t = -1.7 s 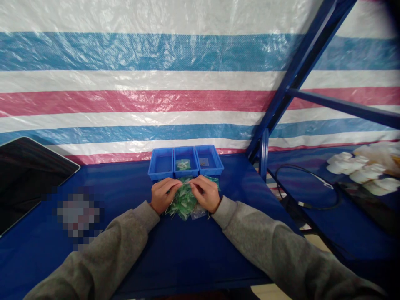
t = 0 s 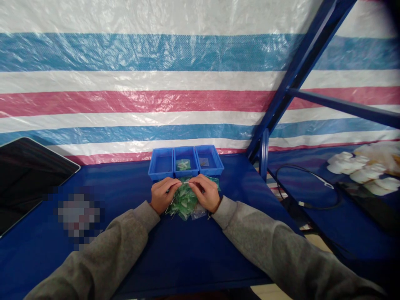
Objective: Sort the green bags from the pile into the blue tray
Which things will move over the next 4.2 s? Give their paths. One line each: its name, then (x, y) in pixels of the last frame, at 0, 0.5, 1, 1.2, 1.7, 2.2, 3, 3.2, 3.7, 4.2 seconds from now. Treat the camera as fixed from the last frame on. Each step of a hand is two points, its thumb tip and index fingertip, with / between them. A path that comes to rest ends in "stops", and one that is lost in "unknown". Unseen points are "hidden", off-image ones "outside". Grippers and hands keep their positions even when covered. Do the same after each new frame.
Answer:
small metal screw: (185, 183) (183, 188) (184, 185) (185, 185) (188, 186) (185, 183) (168, 168) (168, 166) (167, 165) hidden
left hand: (179, 185)/(181, 185) (177, 185)/(180, 189) (178, 187)/(181, 189) (180, 187)/(181, 188) (183, 188)/(183, 188) (181, 187)/(181, 185) (164, 170)/(163, 168) (165, 170)/(165, 166) stops
right hand: (191, 186)/(188, 185) (190, 189)/(187, 191) (190, 187)/(188, 188) (191, 187)/(189, 189) (194, 185)/(193, 193) (190, 187)/(187, 186) stops

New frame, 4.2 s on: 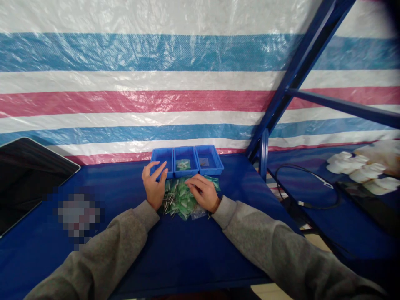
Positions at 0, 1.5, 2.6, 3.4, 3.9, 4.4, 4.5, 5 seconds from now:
left hand: (167, 171)/(166, 164) (170, 176)/(175, 173) (179, 181)/(179, 174) (182, 185)/(182, 182) stops
right hand: (191, 186)/(185, 186) (180, 205)/(174, 192) (193, 189)/(186, 174) (190, 184)/(189, 183) stops

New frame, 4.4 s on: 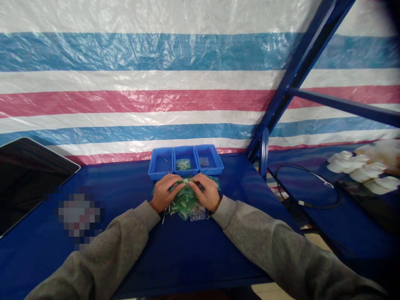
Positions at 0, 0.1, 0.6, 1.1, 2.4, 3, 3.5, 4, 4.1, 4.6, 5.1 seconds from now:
right hand: (191, 185)/(190, 186) (191, 184)/(190, 186) (190, 185)/(188, 185) (190, 185)/(188, 186) (189, 186)/(189, 189) (189, 186)/(187, 187) (189, 186)/(187, 187) (192, 183)/(189, 183) (193, 182)/(189, 183) (195, 182)/(191, 171) (193, 183)/(187, 179)

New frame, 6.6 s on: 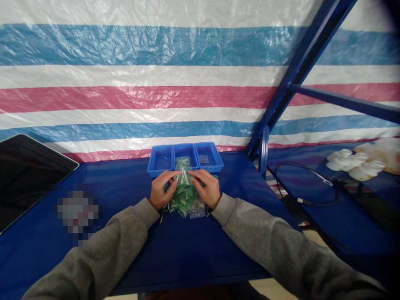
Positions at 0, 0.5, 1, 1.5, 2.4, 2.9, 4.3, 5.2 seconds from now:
small clear green bag: (184, 178) (185, 179) (186, 177) (184, 180) (182, 180) (185, 181) (184, 162) (184, 162)
left hand: (177, 183)/(181, 175) (179, 180)/(180, 179) (177, 179)/(179, 176) (177, 178)/(182, 177) (174, 178)/(177, 174) (179, 180)/(179, 179) (170, 191)/(173, 177) (185, 215)/(183, 182)
right hand: (195, 179)/(188, 174) (193, 179)/(192, 181) (196, 178)/(192, 169) (194, 179)/(190, 176) (195, 180)/(186, 177) (192, 182)/(192, 187) (203, 205)/(201, 179) (193, 212)/(192, 182)

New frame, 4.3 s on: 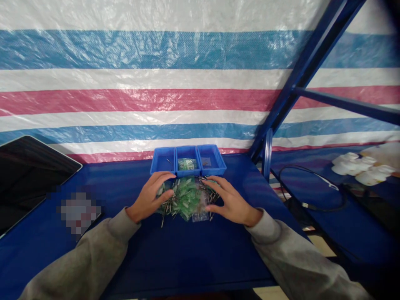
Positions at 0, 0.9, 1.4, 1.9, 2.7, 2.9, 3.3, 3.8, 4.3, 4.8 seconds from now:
left hand: (173, 194)/(176, 179) (187, 218)/(186, 184) (188, 213)/(187, 185) (189, 214)/(188, 185) unknown
right hand: (207, 208)/(204, 182) (196, 215)/(195, 184) (201, 230)/(196, 186) (200, 209)/(194, 187) unknown

